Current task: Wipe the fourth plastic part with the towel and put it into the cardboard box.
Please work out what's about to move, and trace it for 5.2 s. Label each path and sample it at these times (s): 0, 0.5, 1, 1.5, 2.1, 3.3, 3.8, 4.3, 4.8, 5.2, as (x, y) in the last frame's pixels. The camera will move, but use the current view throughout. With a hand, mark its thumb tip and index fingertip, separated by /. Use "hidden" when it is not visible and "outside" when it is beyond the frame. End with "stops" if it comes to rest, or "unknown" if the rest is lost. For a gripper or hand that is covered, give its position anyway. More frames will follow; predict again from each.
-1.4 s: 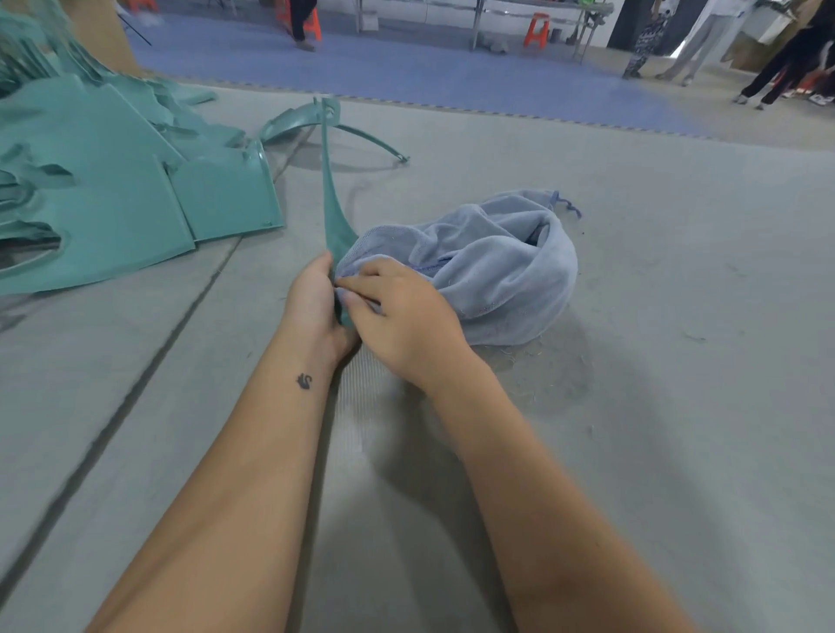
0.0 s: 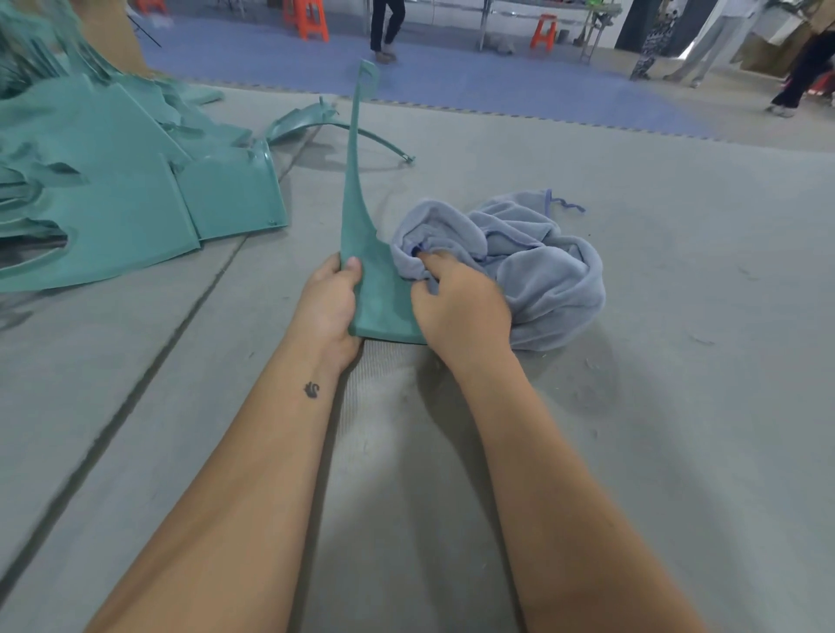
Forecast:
teal plastic part with a long curved arm: (378, 287) (383, 288) (375, 278) (367, 283) (344, 291) (365, 297) (356, 297) (349, 282) (350, 300) (361, 281)
light blue towel: (519, 268) (523, 267) (529, 264) (526, 272) (494, 270) (520, 281) (508, 279) (504, 279) (503, 281) (501, 274)
left hand: (356, 262)/(376, 253) (375, 305)/(400, 267) (356, 296)/(360, 221) (352, 247)/(378, 229) (334, 236)/(372, 237) (334, 243)/(392, 251) (335, 248)/(389, 256) (334, 250)/(381, 256) (351, 253)/(377, 246) (353, 256)/(372, 253)
right hand: (430, 278)/(423, 281) (420, 292)/(450, 298) (582, 229)/(584, 241) (414, 289)/(418, 304) (338, 219)/(336, 228) (395, 258)/(395, 270) (367, 254)/(368, 265) (354, 327)/(347, 329) (358, 262)/(360, 266) (358, 352)/(359, 339)

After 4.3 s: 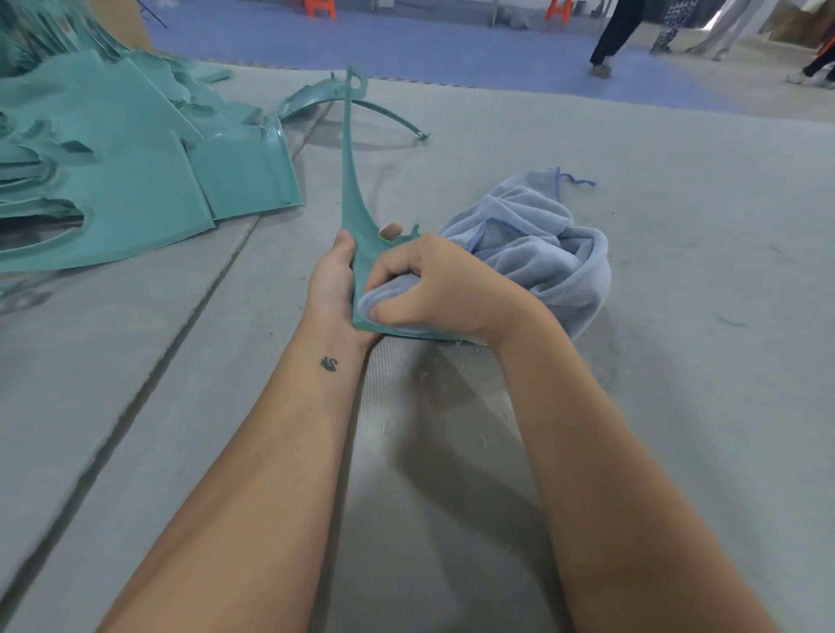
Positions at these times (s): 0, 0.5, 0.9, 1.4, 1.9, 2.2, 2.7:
teal plastic part with a long curved arm: (368, 261) (369, 280) (379, 261) (397, 279) (415, 284) (418, 286) (421, 290)
light blue towel: (532, 255) (527, 259) (529, 250) (555, 257) (602, 260) (586, 259) (590, 252)
left hand: (352, 228)/(401, 234) (370, 232)/(395, 223) (371, 234)/(390, 232) (365, 234)/(382, 225) (385, 234)/(390, 215) (405, 241)/(404, 213) (406, 245)/(413, 223)
right hand: (374, 306)/(368, 308) (377, 240)/(379, 244) (379, 331)/(380, 318) (447, 348)/(457, 335) (504, 260)/(509, 271) (465, 256)/(466, 255) (475, 327)/(477, 322)

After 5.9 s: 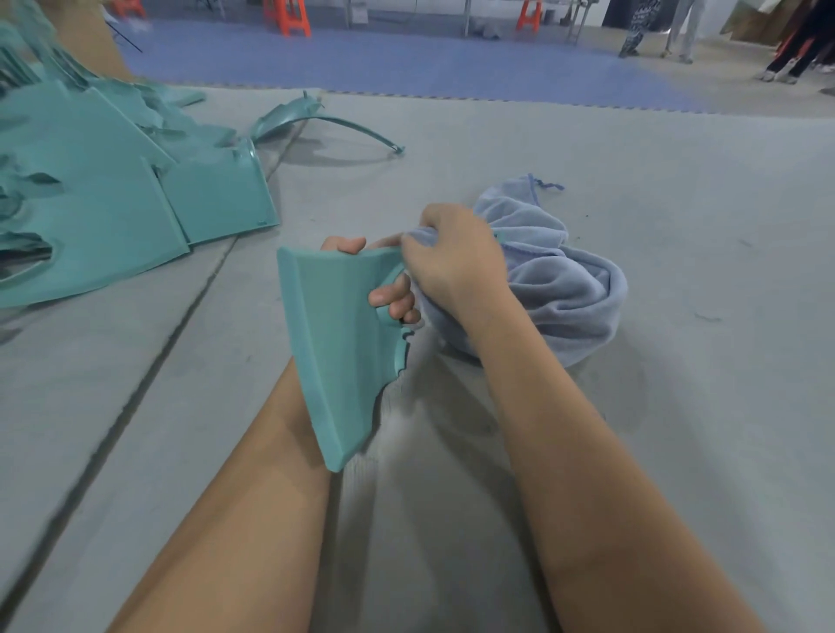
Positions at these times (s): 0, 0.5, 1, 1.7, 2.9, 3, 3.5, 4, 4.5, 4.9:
teal plastic part with a long curved arm: hidden hidden (343, 314) (369, 288) (376, 247) (355, 246) (401, 268) (358, 227) (381, 216) (363, 214)
light blue towel: (541, 277) (540, 274) (548, 275) (549, 265) (540, 276) (528, 272) (561, 285) (541, 277) stops
right hand: (417, 244)/(423, 254) (396, 259)/(400, 267) (460, 234)/(477, 256) (405, 268)/(421, 274) (412, 221)/(412, 214) (368, 230)/(373, 233) (463, 223)/(476, 217) (320, 286)/(375, 204) (438, 216)/(429, 207) (376, 253)/(366, 247)

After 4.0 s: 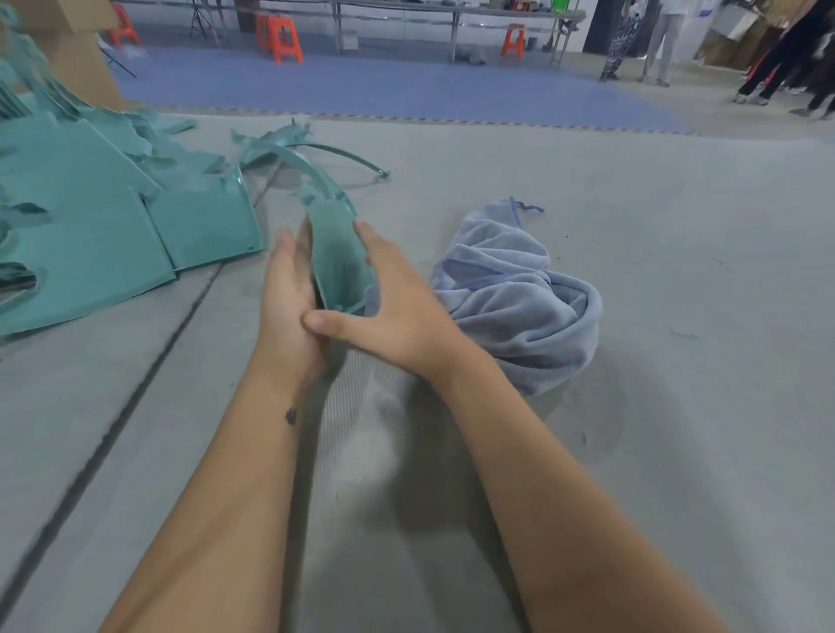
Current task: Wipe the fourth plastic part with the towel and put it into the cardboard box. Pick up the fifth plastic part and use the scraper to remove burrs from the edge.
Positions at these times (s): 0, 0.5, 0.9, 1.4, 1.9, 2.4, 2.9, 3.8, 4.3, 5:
teal plastic part with a long curved arm: (339, 255) (362, 243) (345, 241) (655, 280) outside outside outside hidden hidden hidden
light blue towel: (515, 300) (515, 300) (515, 300) (515, 300) (515, 300) hidden hidden (485, 300) (459, 208) (476, 187)
left hand: (289, 228)/(344, 213) (324, 253)/(303, 239) (301, 251)/(285, 232) (505, 245)/(527, 235) outside outside outside (430, 299)/(441, 277) (362, 295)/(380, 273) (370, 304)/(392, 292)
right hand: (302, 313)/(357, 230) (418, 242)/(409, 234) (359, 278)/(349, 272) (637, 292)/(629, 277) outside outside outside (485, 298)/(481, 277) (469, 249)/(477, 224) (442, 214)/(434, 213)

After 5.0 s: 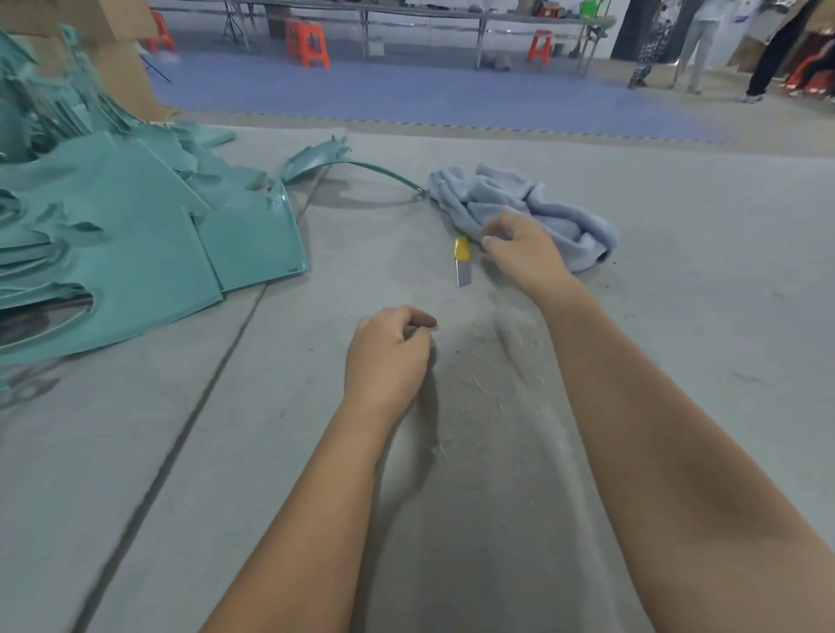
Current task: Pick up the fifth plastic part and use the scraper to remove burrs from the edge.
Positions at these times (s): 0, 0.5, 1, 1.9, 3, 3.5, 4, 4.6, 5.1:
yellow-handled scraper: (462, 258) (455, 241) (452, 242) (369, 286) (455, 284) (563, 287) (499, 303) (578, 302) (594, 290)
teal plastic part with a long curved arm: (141, 255) (141, 255) (141, 255) (141, 255) (205, 211) (387, 99) (363, 256) (420, 271) (420, 321)
left hand: (416, 333)/(438, 321) (414, 329)/(437, 319) (414, 329)/(437, 320) (264, 303)/(248, 268) (168, 272)/(177, 215) (352, 211)/(363, 196) (420, 277)/(426, 264) (364, 278)/(380, 282) (329, 259)/(374, 275)
right hand: (489, 240)/(478, 238) (457, 245)/(475, 247) (461, 236)/(462, 239) (373, 320)/(344, 308) (468, 308)/(445, 292) (511, 295)/(528, 293) (473, 273)/(490, 332) (530, 276)/(538, 298) (555, 275)/(548, 267)

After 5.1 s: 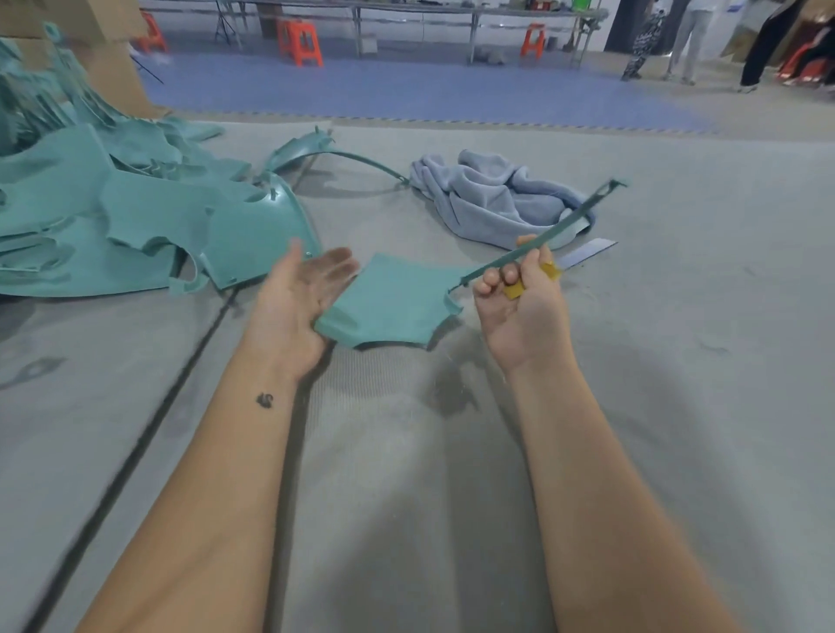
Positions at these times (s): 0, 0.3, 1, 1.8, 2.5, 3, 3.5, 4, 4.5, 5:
yellow-handled scraper: (558, 265) (555, 261) (480, 261) (546, 268) (459, 267) (476, 258) (410, 300) (414, 287) (427, 299) (421, 286)
teal plastic part with a long curved arm: (394, 300) (412, 349) (408, 233) (435, 248) (453, 215) (431, 209) (367, 212) (406, 215) (431, 222) (425, 227)
left hand: (303, 241)/(348, 256) (371, 274)/(379, 304) (396, 282)/(406, 274) (367, 287)/(365, 296) (406, 290)/(415, 290) (406, 281)/(395, 323) (322, 254)/(381, 310) (338, 254)/(391, 328) (387, 293)/(400, 307) (382, 294)/(389, 308)
right hand: (525, 253)/(516, 245) (515, 255)/(512, 253) (433, 264)/(437, 268) (566, 239)/(521, 249) (425, 273)/(441, 288) (474, 247)/(445, 272) (408, 285)/(413, 312) (419, 279)/(422, 314) (423, 279)/(429, 309) (427, 277)/(430, 309)

